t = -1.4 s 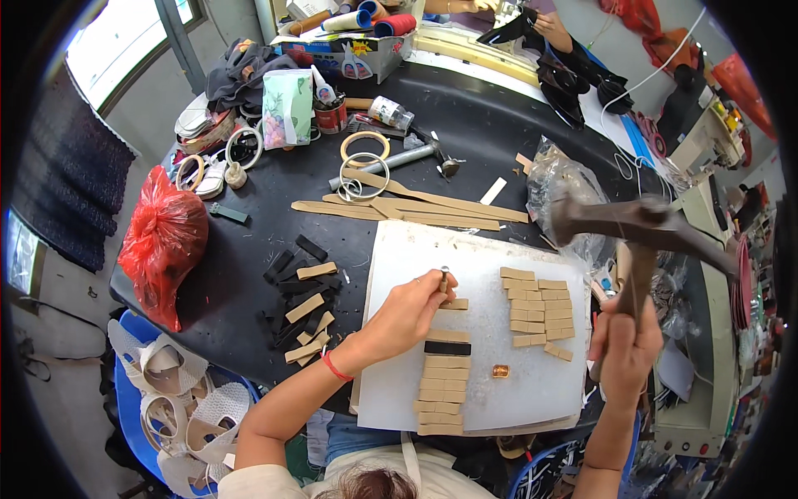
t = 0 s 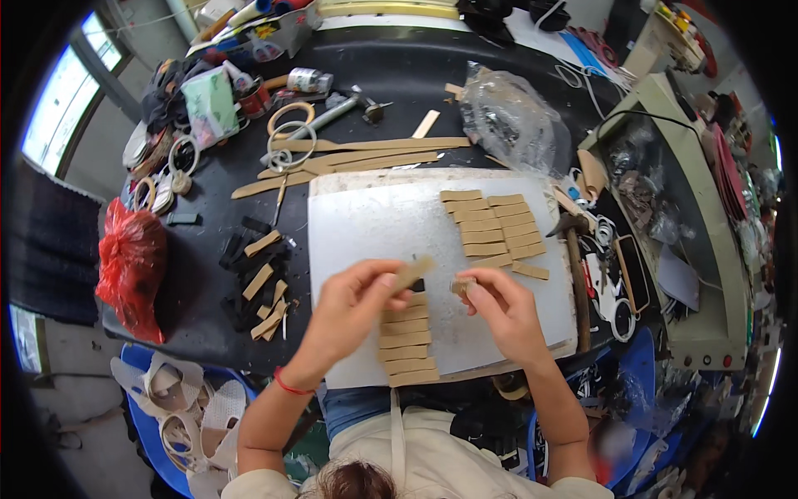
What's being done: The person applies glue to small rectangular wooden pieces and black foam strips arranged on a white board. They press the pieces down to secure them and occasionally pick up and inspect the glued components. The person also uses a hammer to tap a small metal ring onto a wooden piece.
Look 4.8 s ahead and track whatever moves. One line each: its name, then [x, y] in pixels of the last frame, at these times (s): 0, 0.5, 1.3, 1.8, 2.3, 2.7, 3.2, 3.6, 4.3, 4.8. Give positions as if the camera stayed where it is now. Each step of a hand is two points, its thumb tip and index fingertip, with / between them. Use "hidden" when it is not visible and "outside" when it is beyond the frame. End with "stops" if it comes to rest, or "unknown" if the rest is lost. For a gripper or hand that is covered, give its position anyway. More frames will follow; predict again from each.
folded tan strip: [410, 273] [443, 311] [428, 321] [423, 319] [422, 327] [432, 339] [445, 361] [459, 391] [456, 388] [463, 381]
small gold metal buckle: [461, 288] [434, 325] [426, 322] [422, 317] [420, 330] [434, 343] [449, 373] [461, 415] [460, 409] [468, 399]
left hand: [389, 275]/[402, 265] [420, 327]/[431, 302] [425, 335]/[429, 309] [406, 318]/[420, 315] [409, 334]/[419, 313] [413, 339]/[428, 325] [424, 355]/[446, 346] [441, 400]/[463, 381] [441, 395]/[453, 375] [452, 396]/[457, 376]
right hand: [470, 291]/[458, 273] [456, 329]/[451, 317] [442, 326]/[445, 294] [439, 311]/[424, 304] [437, 331]/[433, 313] [439, 345]/[435, 321] [463, 362]/[457, 335] [468, 401]/[470, 379] [464, 399]/[468, 375] [458, 381]/[460, 364]

